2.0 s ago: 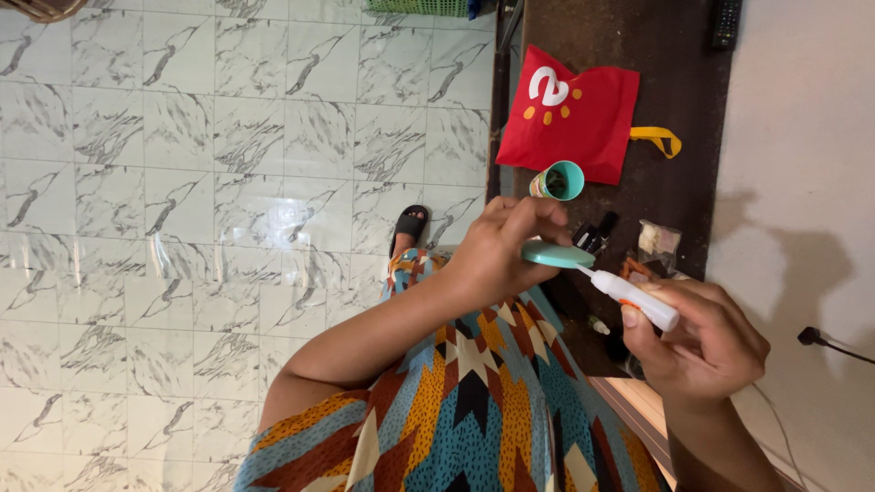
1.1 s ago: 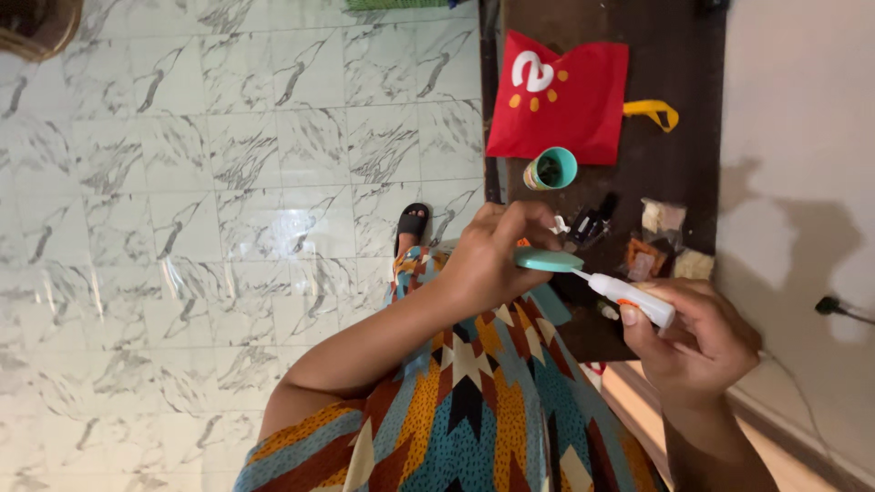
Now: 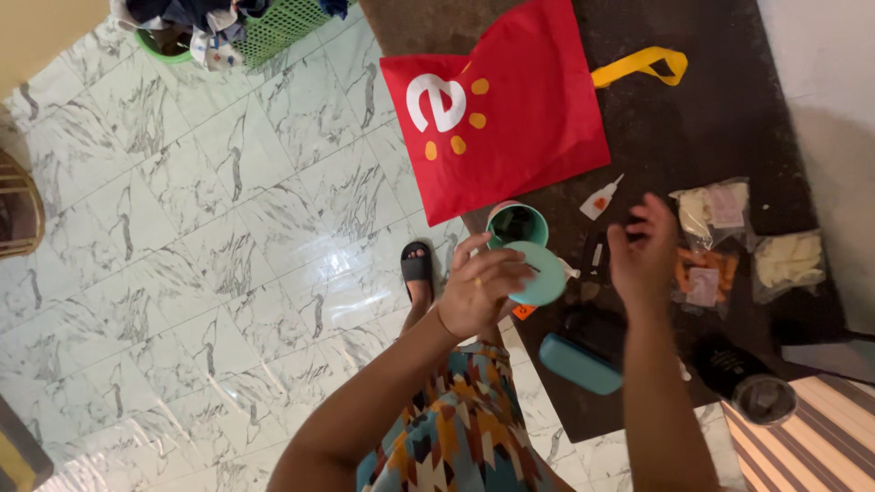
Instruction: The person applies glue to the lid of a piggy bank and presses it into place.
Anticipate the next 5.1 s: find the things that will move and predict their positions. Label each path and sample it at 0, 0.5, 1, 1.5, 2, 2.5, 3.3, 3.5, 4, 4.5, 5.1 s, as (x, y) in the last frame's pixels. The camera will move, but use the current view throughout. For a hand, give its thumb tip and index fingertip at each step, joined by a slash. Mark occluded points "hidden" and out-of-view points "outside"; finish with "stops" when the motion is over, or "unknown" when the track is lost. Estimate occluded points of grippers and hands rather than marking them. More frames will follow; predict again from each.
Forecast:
teal slotted piggy bank lid: (533, 273) (534, 277) (526, 228) (522, 218) (526, 220) (522, 219) (521, 221) (524, 223) (516, 244) (532, 266) (525, 286)
colorful cylindrical piggy bank: (517, 227) (517, 227) (509, 212) (506, 202) (509, 200) (503, 197) (515, 218) (517, 219) (513, 244) (526, 266) (518, 276)
left hand: (526, 283)/(517, 274) (525, 303)/(534, 303) (497, 240)/(485, 215) (514, 231)/(505, 203) (516, 228)/(509, 190) (515, 226)/(511, 190) (537, 264)/(516, 184) (535, 254)/(518, 181) (513, 268)/(514, 206) (513, 289)/(527, 232) (514, 300)/(532, 248)
right hand: (605, 231)/(642, 198) (535, 329)/(533, 218) (514, 265)/(524, 184) (507, 265)/(527, 174) (536, 165)/(543, 184) (537, 169)/(548, 197) (531, 228)/(543, 212) (526, 225)/(544, 212) (568, 280)/(573, 278) (537, 277)/(558, 252) (527, 298)/(542, 271)

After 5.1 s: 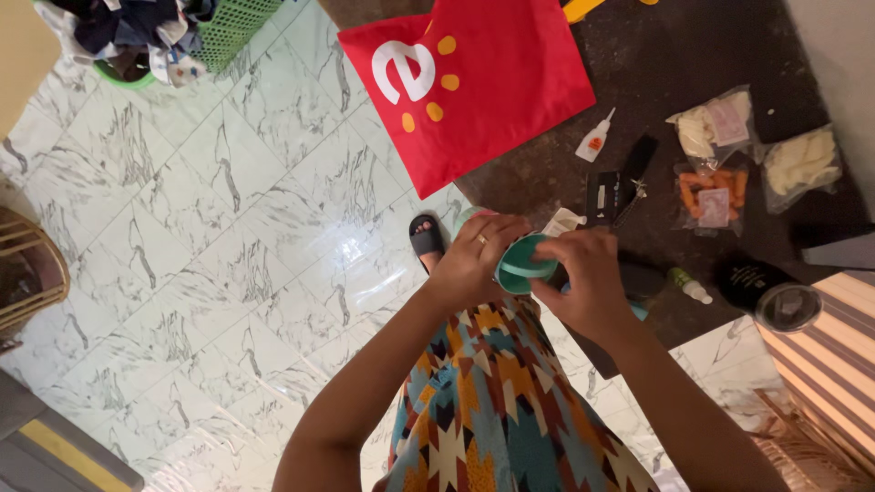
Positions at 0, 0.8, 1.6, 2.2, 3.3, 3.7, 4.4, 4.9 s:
teal slotted piggy bank lid: (526, 267) (540, 228) (544, 223) (533, 219) (517, 216) (514, 221) (520, 215) (527, 201)
colorful cylindrical piggy bank: (517, 258) (523, 211) (529, 207) (526, 222) (531, 208) (534, 205) (524, 202) (533, 185)
left hand: (519, 281)/(526, 228) (544, 237)/(521, 186) (545, 253)/(529, 192) (540, 250)/(525, 186) (521, 249)/(508, 182) (518, 255)/(518, 192) (542, 251)/(536, 195) (538, 222)/(544, 180)
right hand: (531, 278)/(540, 249) (550, 231)/(595, 163) (558, 228)/(596, 170) (547, 252)/(587, 183) (503, 235)/(536, 185) (496, 238)/(528, 188) (493, 235)/(533, 182) (539, 219)/(554, 171)

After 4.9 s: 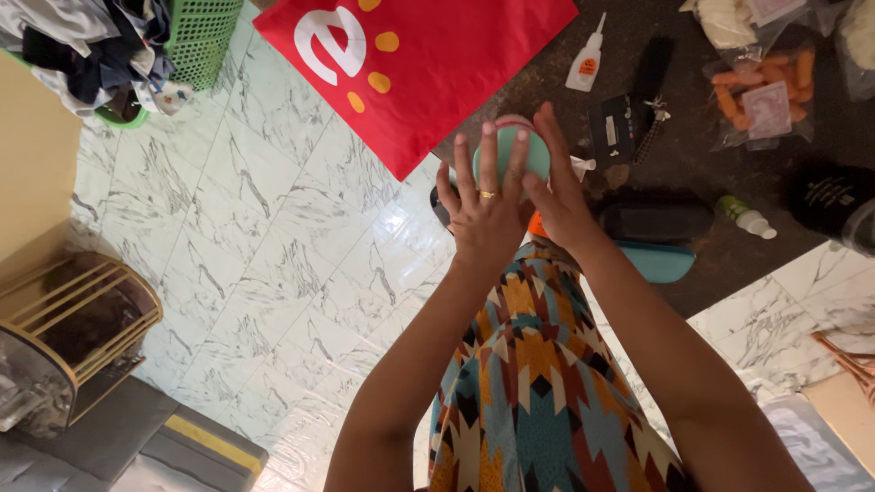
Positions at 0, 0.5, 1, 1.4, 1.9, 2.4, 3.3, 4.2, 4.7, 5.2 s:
teal slotted piggy bank lid: (513, 160) (513, 156) (508, 169) (496, 170) (474, 187) (464, 128) (472, 129) (409, 187) (338, 269) outside
colorful cylindrical piggy bank: (515, 139) (514, 141) (505, 169) (498, 171) (465, 208) (457, 160) (464, 158) (434, 224) (380, 297) outside
white glue bottle: (587, 61) (587, 61) (587, 61) (587, 61) (587, 61) (587, 61) hidden (591, 86) (489, 192) outside
left hand: (535, 179)/(521, 133) (534, 183)/(518, 134) (506, 206)/(512, 159) (514, 203)/(520, 166) (488, 212)/(480, 181) (500, 162)/(443, 127) (502, 160)/(440, 97) (451, 230)/(384, 170) (383, 318)/(289, 222) outside
right hand: (527, 179)/(541, 114) (532, 172)/(529, 117) (530, 169)/(529, 118) (489, 235)/(525, 163) (441, 243)/(480, 168) (479, 409)/(475, 297) (476, 150)/(514, 154) (557, 135)/(559, 107) (491, 229)/(485, 191) outside

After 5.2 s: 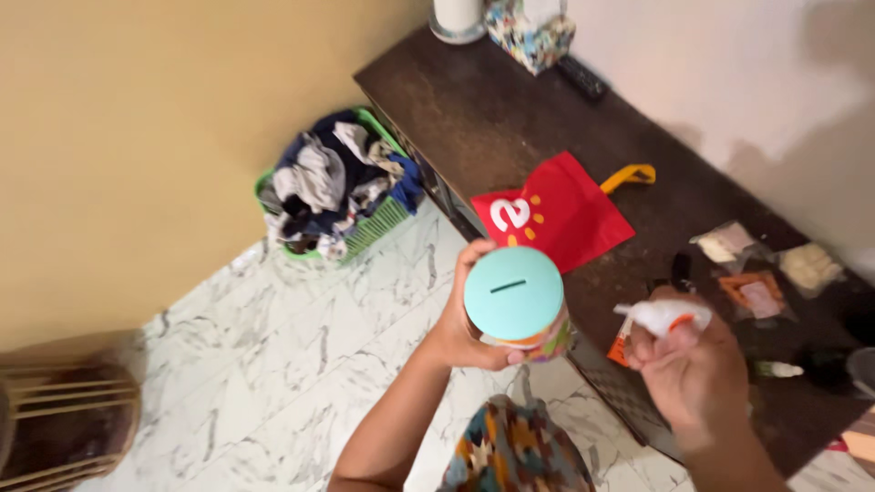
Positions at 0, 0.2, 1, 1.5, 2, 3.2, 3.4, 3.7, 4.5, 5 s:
teal slotted piggy bank lid: (513, 291) (550, 329) (584, 407) (591, 416) (590, 414) (603, 397) (605, 392) (609, 387) (614, 379) (620, 399)
colorful cylindrical piggy bank: (533, 338) (575, 391) (603, 335) (605, 339) (610, 343) (622, 341) (624, 340) (612, 383) (612, 392) (620, 403)
white glue bottle: (667, 317) (698, 338) (784, 442) (799, 449) (811, 459) outside (824, 491) outside outside outside
left hand: (519, 357)/(489, 245) (548, 415)/(506, 257) (592, 443)/(586, 411) (598, 450)/(598, 423) (607, 459)/(590, 420) (625, 458)/(603, 396) (628, 460)/(606, 391) (631, 461)/(611, 383) (641, 450)/(612, 363) (635, 470)/(624, 388)
right hand: (686, 325)/(663, 317) (744, 352)/(699, 329) (806, 465)/(785, 439) (810, 468)/(800, 449) (818, 477)/(806, 459) outside/(831, 487) outside/(835, 487) outside/(832, 489) outside/(810, 487) outside/(844, 482)

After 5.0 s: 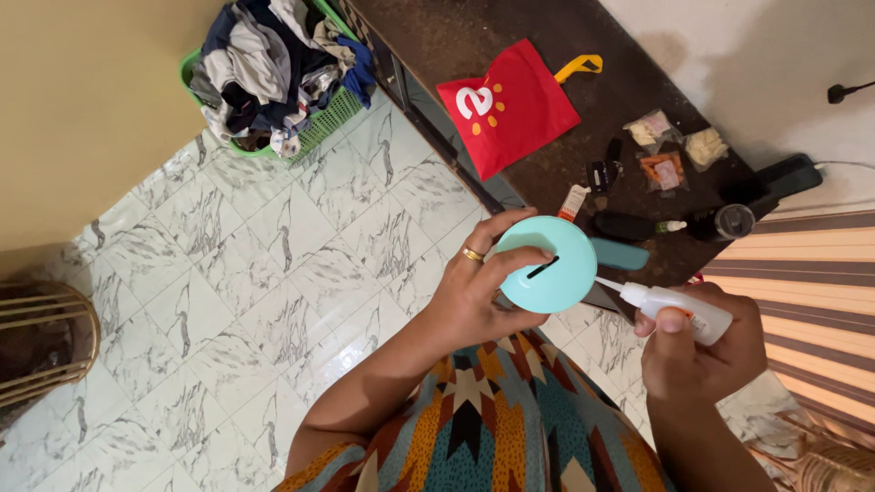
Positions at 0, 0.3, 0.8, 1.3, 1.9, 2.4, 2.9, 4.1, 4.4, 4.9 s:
teal slotted piggy bank lid: (544, 264) (548, 277) (550, 285) (549, 282) (546, 245) (548, 256) stops
colorful cylindrical piggy bank: (544, 267) (557, 232) (560, 231) (579, 247) (543, 257) (545, 267) stops
white glue bottle: (675, 312) (683, 305) (687, 300) (623, 205) (694, 265) (672, 326) (667, 330) (675, 326) stops
left hand: (551, 312)/(547, 254) (549, 323)/(551, 275) (547, 329)/(554, 285) (540, 333)/(557, 278) (560, 301)/(546, 244) (556, 311)/(546, 257) (560, 314)/(546, 259) stops
right hand: (673, 313)/(678, 303) (683, 308)/(686, 302) (689, 301)/(687, 300) (644, 212)/(590, 204) (705, 289)/(700, 267) (669, 331)/(676, 307) (662, 328)/(672, 311) (667, 327)/(672, 314) (668, 326)/(675, 308) (671, 315)/(679, 300)

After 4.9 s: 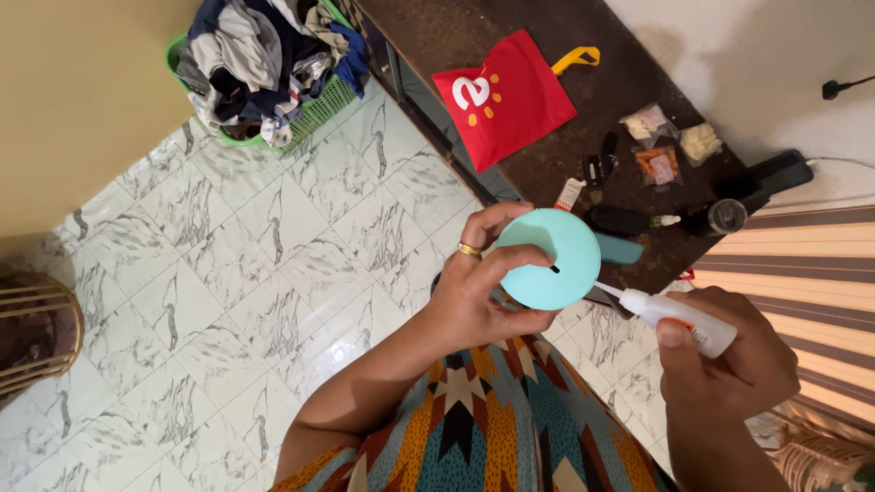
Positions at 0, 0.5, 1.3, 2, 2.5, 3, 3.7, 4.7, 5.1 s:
teal slotted piggy bank lid: (548, 258) (547, 263) (548, 273) (553, 288) (553, 292) (547, 280) (541, 253) (547, 266) (548, 274)
colorful cylindrical piggy bank: (547, 267) (547, 266) (552, 253) (562, 242) (565, 243) (580, 254) (589, 244) (581, 243) (576, 239)
white glue bottle: (678, 321) (682, 312) (689, 303) (693, 298) (694, 283) (622, 210) (698, 282) (686, 314) (690, 311)
left hand: (556, 310)/(549, 261) (552, 315)/(547, 267) (546, 323)/(547, 280) (546, 342)/(549, 301) (543, 340)/(551, 304) (541, 338)/(549, 286) (565, 307)/(540, 247) (567, 319)/(546, 260) (559, 327)/(546, 271)
right hand: (670, 312)/(677, 297) (677, 305)/(682, 298) (683, 295)/(684, 296) (686, 288)/(689, 289) (699, 278)/(687, 271) (648, 217)/(591, 203) (719, 300)/(703, 286) (679, 314)/(689, 299) (687, 308)/(687, 300)

